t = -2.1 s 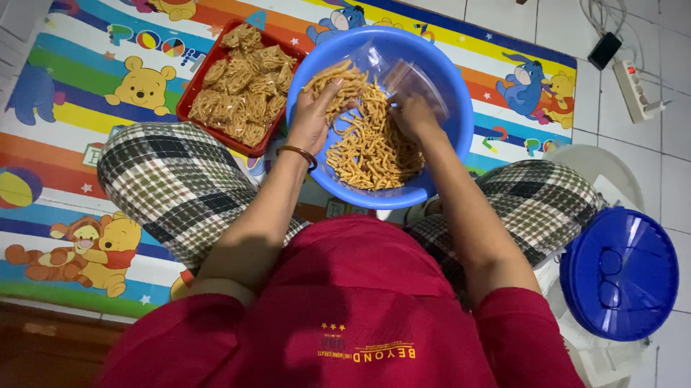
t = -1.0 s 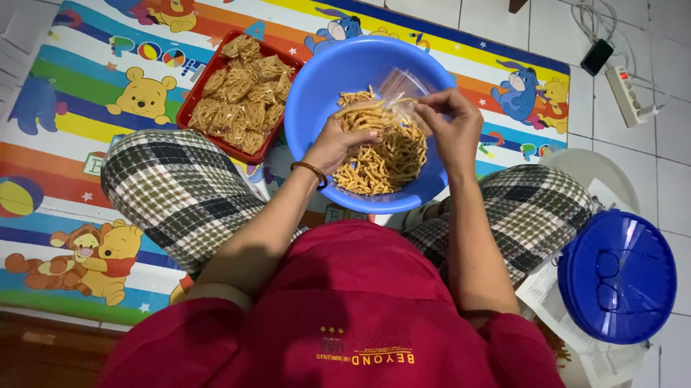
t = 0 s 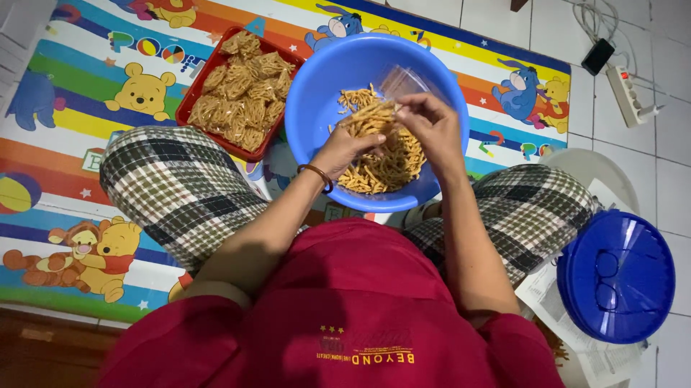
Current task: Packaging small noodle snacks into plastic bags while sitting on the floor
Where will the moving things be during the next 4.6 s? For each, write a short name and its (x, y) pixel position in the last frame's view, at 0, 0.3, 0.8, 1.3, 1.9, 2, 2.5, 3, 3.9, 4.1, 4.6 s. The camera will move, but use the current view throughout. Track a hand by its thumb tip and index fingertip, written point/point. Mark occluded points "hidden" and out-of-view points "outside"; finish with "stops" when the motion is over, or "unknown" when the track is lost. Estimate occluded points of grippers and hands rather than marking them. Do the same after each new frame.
clear plastic bag of noodle snacks: (370, 120) (373, 118) (374, 110) (371, 111) (376, 112) (376, 114) (380, 107) (376, 103) (374, 111) (376, 106) (359, 91)
left hand: (381, 140)/(379, 115) (380, 132)/(379, 105) (349, 99)/(359, 92) (354, 98)/(364, 98) (347, 98)/(370, 92) (349, 97)/(374, 90) (371, 129)/(372, 94) (369, 121)/(365, 89) (353, 96)/(372, 81) (346, 91)/(373, 77) (324, 70)/(361, 59)
right hand: (393, 119)/(398, 101) (389, 116)/(397, 109) (401, 117)/(404, 112) (391, 117)/(408, 106) (398, 109)/(406, 95) (396, 109)/(403, 97) (409, 101)/(411, 93) (407, 104)/(409, 99) (402, 107)/(406, 104) (407, 109)/(410, 104) (425, 72)/(423, 55)

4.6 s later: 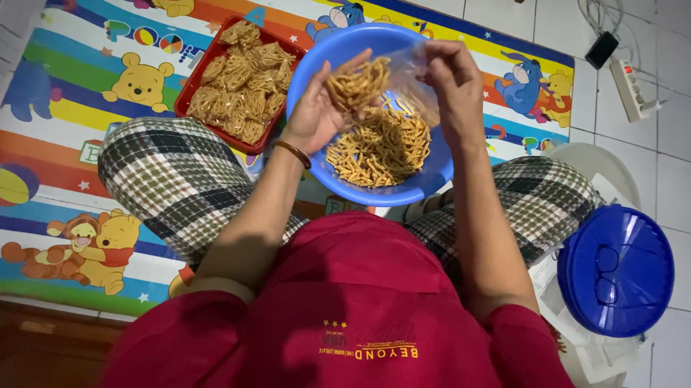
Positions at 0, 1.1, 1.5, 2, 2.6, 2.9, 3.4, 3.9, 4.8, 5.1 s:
clear plastic bag of noodle snacks: (362, 84) (365, 88) (370, 94) (375, 111) (378, 120) (374, 120) (374, 111) (352, 88) (370, 102) (376, 109)
left hand: (327, 62)/(364, 51) (335, 75)/(361, 56) (363, 110)/(365, 83) (384, 124)/(384, 92) (374, 106)/(393, 90) (344, 85)/(394, 99) (381, 126)/(379, 95) (358, 98)/(352, 80) (377, 122)/(371, 87) (383, 130)/(377, 95)
right hand: (429, 65)/(428, 48) (396, 94)/(396, 80) (484, 69)/(492, 62) (405, 97)/(418, 89) (396, 101)/(407, 95) (399, 98)/(396, 102) (420, 87)/(393, 88) (397, 133)/(388, 128) (455, 92)/(451, 80) (438, 87)/(448, 79)

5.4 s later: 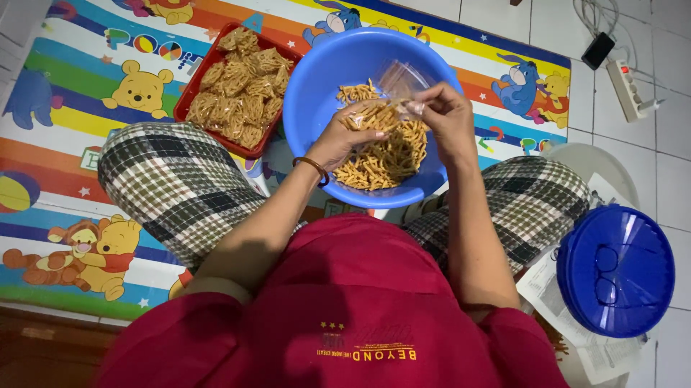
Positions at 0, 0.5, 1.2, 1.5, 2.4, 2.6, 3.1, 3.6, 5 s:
clear plastic bag of noodle snacks: (374, 116) (370, 118) (361, 105) (366, 109) (356, 103) (360, 104) (364, 110) (360, 114) (370, 126)
left hand: (382, 136)/(380, 102) (381, 136)/(379, 104) (368, 119)/(362, 90) (377, 128)/(371, 93) (361, 120)/(352, 99) (364, 126)/(356, 99) (367, 133)/(360, 104) (366, 134)/(358, 105) (374, 142)/(372, 113)
right hand: (405, 106)/(415, 97) (385, 117)/(390, 103) (409, 115)/(411, 115) (388, 156)/(384, 140) (381, 168)/(372, 154) (381, 170)/(378, 158) (371, 175)/(368, 170) (377, 162)/(378, 154) (389, 115)/(395, 104)

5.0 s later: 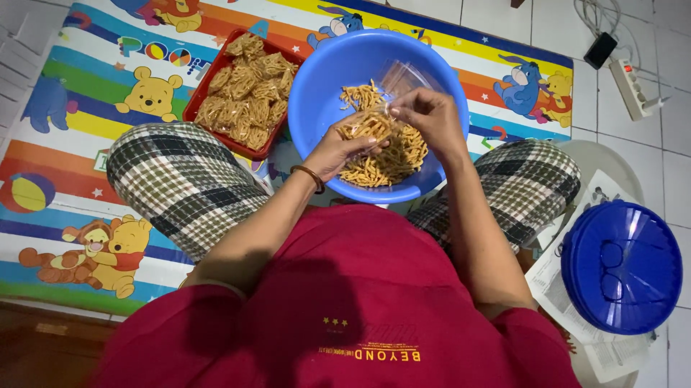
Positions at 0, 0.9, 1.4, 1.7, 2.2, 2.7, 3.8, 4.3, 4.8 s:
clear plastic bag of noodle snacks: (369, 126) (336, 95) (329, 94) (339, 98) (360, 108) (365, 115) (362, 118) (373, 123) (372, 121)
noodle snack stick: hidden hidden hidden hidden (427, 65) (396, 84) hidden hidden hidden
left hand: (373, 142)/(371, 114) (338, 106)/(335, 86) (337, 107)/(327, 85) (338, 99)/(337, 87) (340, 101)/(347, 95) (369, 140)/(365, 107) (366, 135)/(364, 110) (336, 103)/(388, 136) (361, 126)/(362, 117)
right hand: (387, 114)/(392, 104) (396, 133)/(395, 130) (358, 146)/(361, 138) (372, 168)/(372, 150) (435, 72)/(441, 65) (405, 92)/(405, 84) (396, 91)/(389, 109) (395, 112)/(393, 108) (402, 125)/(401, 119)

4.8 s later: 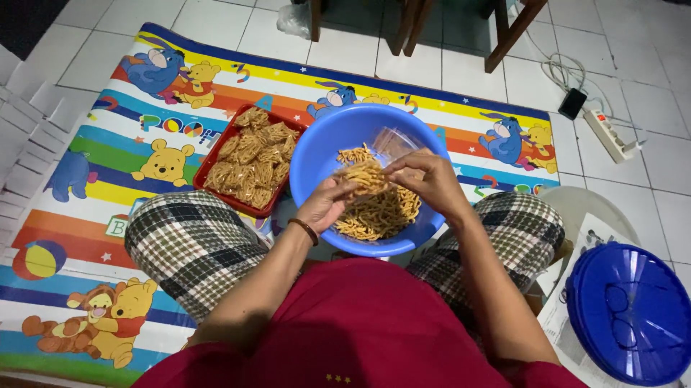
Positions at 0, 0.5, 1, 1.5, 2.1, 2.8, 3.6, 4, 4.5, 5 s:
clear plastic bag of noodle snacks: (364, 178) (345, 163) (343, 164) (349, 161) (367, 172) (369, 185) (359, 179) (343, 165) (344, 168) (352, 170)
left hand: (355, 182)/(355, 174) (332, 160)/(338, 155) (334, 170)/(333, 159) (339, 169)/(338, 159) (361, 181)/(358, 166) (375, 203)/(374, 178) (369, 197)/(367, 171) (346, 169)/(341, 157) (319, 149)/(327, 142) (360, 185)/(357, 159)
right hand: (391, 180)/(390, 175) (415, 145)/(409, 137) (390, 164)/(390, 166) (390, 153)/(390, 153) (410, 147)/(413, 137) (373, 168)/(378, 157) (361, 154)/(364, 169) (388, 187)/(387, 183) (374, 192)/(371, 193) (397, 141)/(400, 127)

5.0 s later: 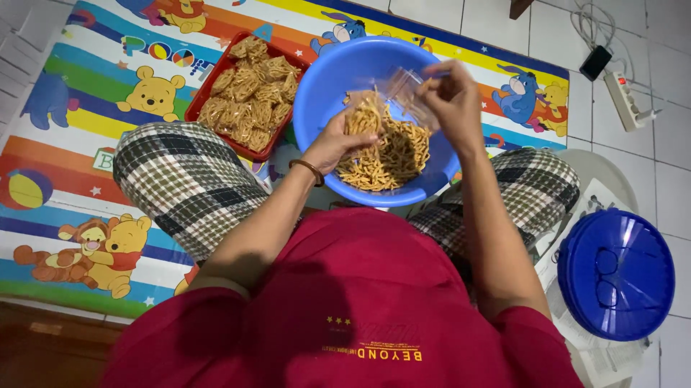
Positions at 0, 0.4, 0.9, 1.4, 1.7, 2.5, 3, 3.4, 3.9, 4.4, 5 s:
clear plastic bag of noodle snacks: (364, 121) (373, 130) (376, 133) (376, 136) (374, 135) (372, 136) (360, 122) (354, 113) (349, 112) (370, 134) (376, 137)
noodle snack stick: (421, 84) (398, 98) hidden hidden hidden hidden hidden hidden hidden hidden hidden
noodle snack stick: hidden hidden hidden hidden hidden hidden hidden hidden hidden (407, 84) (382, 108)
left hand: (373, 138)/(369, 109) (380, 152)/(383, 123) (380, 154)/(382, 122) (383, 157)/(387, 131) (384, 150)/(387, 126) (379, 153)/(380, 125) (341, 99)/(364, 96) (359, 115)/(357, 95) (337, 83)/(335, 82) (345, 112)/(354, 100) (384, 155)/(385, 122)
right hand: (419, 90)/(425, 73) (400, 89)/(400, 70) (406, 81)/(414, 63) (395, 120)/(395, 110) (397, 125)/(398, 114) (397, 142)/(396, 134) (411, 101)/(405, 97) (411, 71)/(395, 76) (390, 131)/(385, 128) (421, 82)/(419, 67) (398, 110)/(387, 86)

